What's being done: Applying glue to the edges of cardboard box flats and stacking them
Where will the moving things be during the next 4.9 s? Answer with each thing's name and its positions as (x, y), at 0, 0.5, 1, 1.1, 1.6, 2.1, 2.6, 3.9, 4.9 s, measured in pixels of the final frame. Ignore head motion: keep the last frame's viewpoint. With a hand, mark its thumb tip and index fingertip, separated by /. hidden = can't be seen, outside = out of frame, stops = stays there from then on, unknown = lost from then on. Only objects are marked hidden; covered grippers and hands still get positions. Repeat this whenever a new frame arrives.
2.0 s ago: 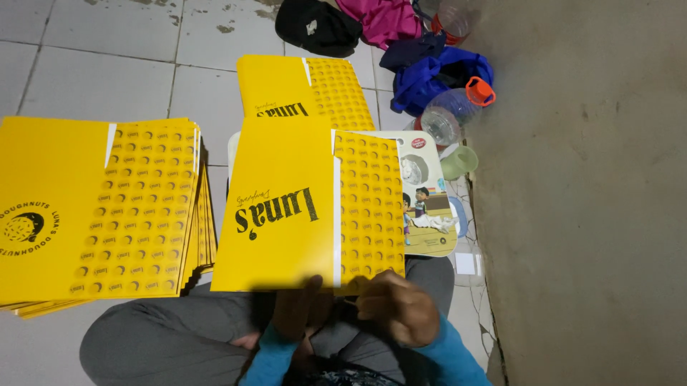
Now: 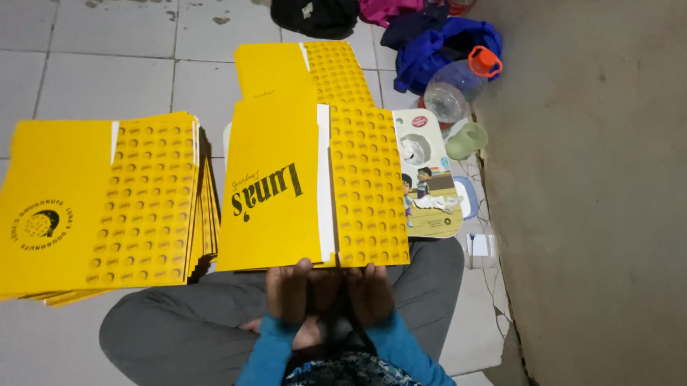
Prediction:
left hand: (309, 260)/(302, 241) (320, 261)/(317, 270) (323, 262)/(324, 269) (323, 263)/(327, 269) (322, 263)/(319, 257) (322, 263)/(313, 252) (322, 263)/(314, 252) (334, 306)/(327, 259) (337, 284)/(324, 261)
right hand: (377, 267)/(372, 243) (378, 266)/(388, 235) (369, 263)/(381, 232) (367, 263)/(379, 233) (365, 261)/(379, 233) (364, 260)/(377, 235) (339, 261)/(338, 255) (329, 247)/(332, 245) (335, 257)/(334, 242)

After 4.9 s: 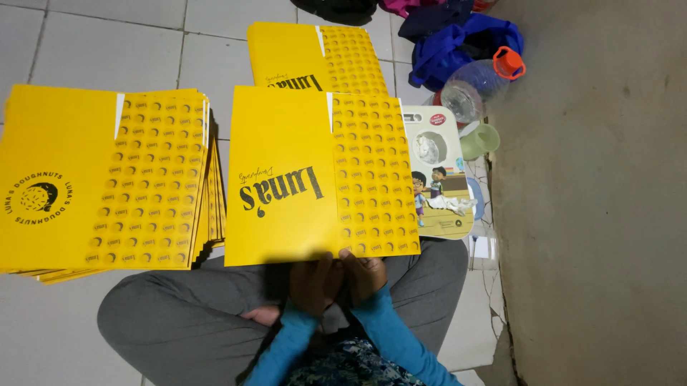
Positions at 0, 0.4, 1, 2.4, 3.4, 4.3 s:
left hand: (341, 278)/(328, 254) (336, 250)/(329, 241) (338, 249)/(336, 242) (339, 248)/(335, 242) (338, 254)/(325, 245) (331, 278)/(332, 274)
right hand: (344, 253)/(343, 237) (342, 255)/(341, 241) (351, 277)/(359, 279) (334, 187)/(331, 172) stops

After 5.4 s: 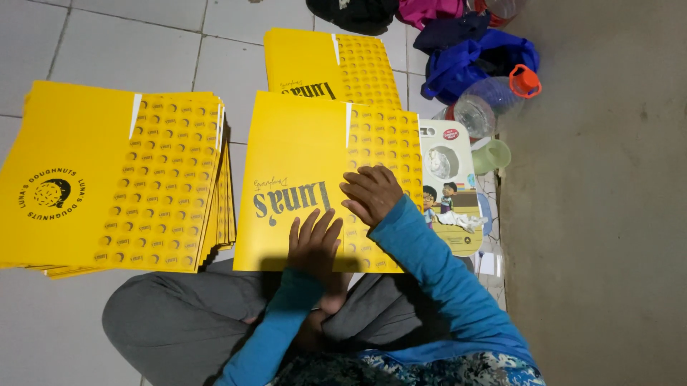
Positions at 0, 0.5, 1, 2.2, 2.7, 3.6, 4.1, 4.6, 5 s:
left hand: (339, 243)/(340, 222) (346, 241)/(343, 222) (348, 241)/(344, 220) (353, 246)/(344, 205) (351, 234)/(346, 200) (349, 233)/(351, 198) (353, 220)/(354, 195) stops
right hand: (342, 205)/(344, 188) (342, 204)/(346, 189) (343, 204)/(346, 189) (342, 150)/(345, 141) (341, 150)/(347, 142) (343, 149)/(346, 142) (358, 270)/(349, 238) (354, 268)/(345, 243) (353, 263)/(348, 248)

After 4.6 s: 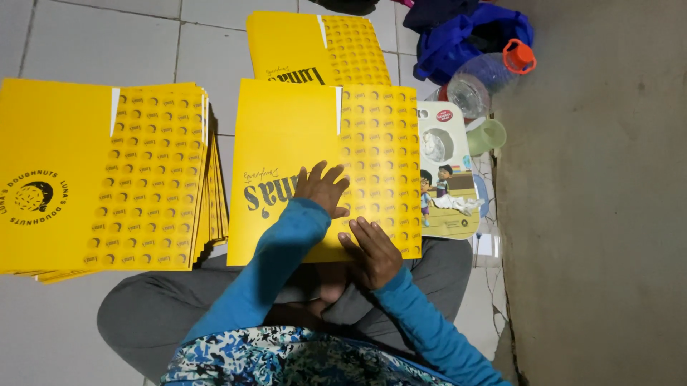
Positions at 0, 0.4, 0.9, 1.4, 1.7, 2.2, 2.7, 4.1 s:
left hand: (346, 210)/(344, 184) (347, 211)/(345, 184) (349, 214)/(346, 183) (345, 219)/(346, 185) (343, 222)/(345, 184) (344, 223)/(345, 182) (344, 230)/(345, 182) (346, 235)/(346, 179)
right hand: (349, 260)/(338, 236) (348, 256)/(341, 241) (346, 253)/(341, 242) (343, 251)/(344, 242) (342, 253)/(338, 251) (343, 251)/(339, 250) (342, 247)/(344, 246) (344, 251)/(347, 247)

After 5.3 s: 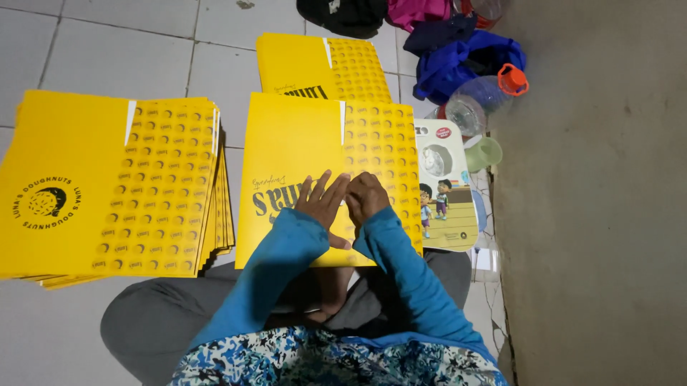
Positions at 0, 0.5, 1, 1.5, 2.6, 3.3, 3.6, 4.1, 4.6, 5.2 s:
small crumpled white cloth: hidden (342, 216) (346, 161) (394, 126) (410, 138) stops
right hand: (345, 195)/(346, 197) (346, 213)/(347, 215) (351, 159)/(354, 158) (401, 128)/(396, 118) (412, 130)/(413, 126) (414, 129)/(416, 123) (415, 128)/(416, 124) (414, 126)/(419, 132) stops

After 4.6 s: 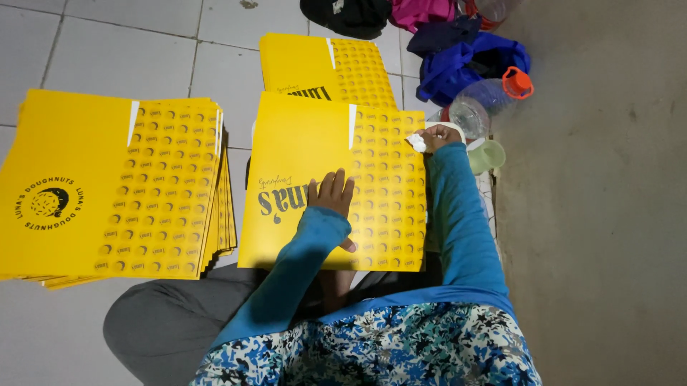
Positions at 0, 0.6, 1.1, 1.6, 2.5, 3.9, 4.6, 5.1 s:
small crumpled white cloth: (416, 142) (416, 143) (416, 143) (348, 171) (350, 155) hidden (354, 150) (356, 193)
left hand: (353, 249)/(352, 185) (353, 249)/(351, 184) (353, 249)/(350, 185) (356, 252)/(351, 185) (357, 251)/(352, 185) (358, 249)/(361, 181) (360, 249)/(357, 194) (359, 248)/(350, 199)
right hand: (420, 133)/(422, 136) (420, 134)/(423, 137) (417, 132)/(428, 134) (347, 168)/(351, 172) (350, 156)/(353, 159) (348, 211)/(352, 210) (353, 162)/(356, 163) (355, 206)/(354, 205)

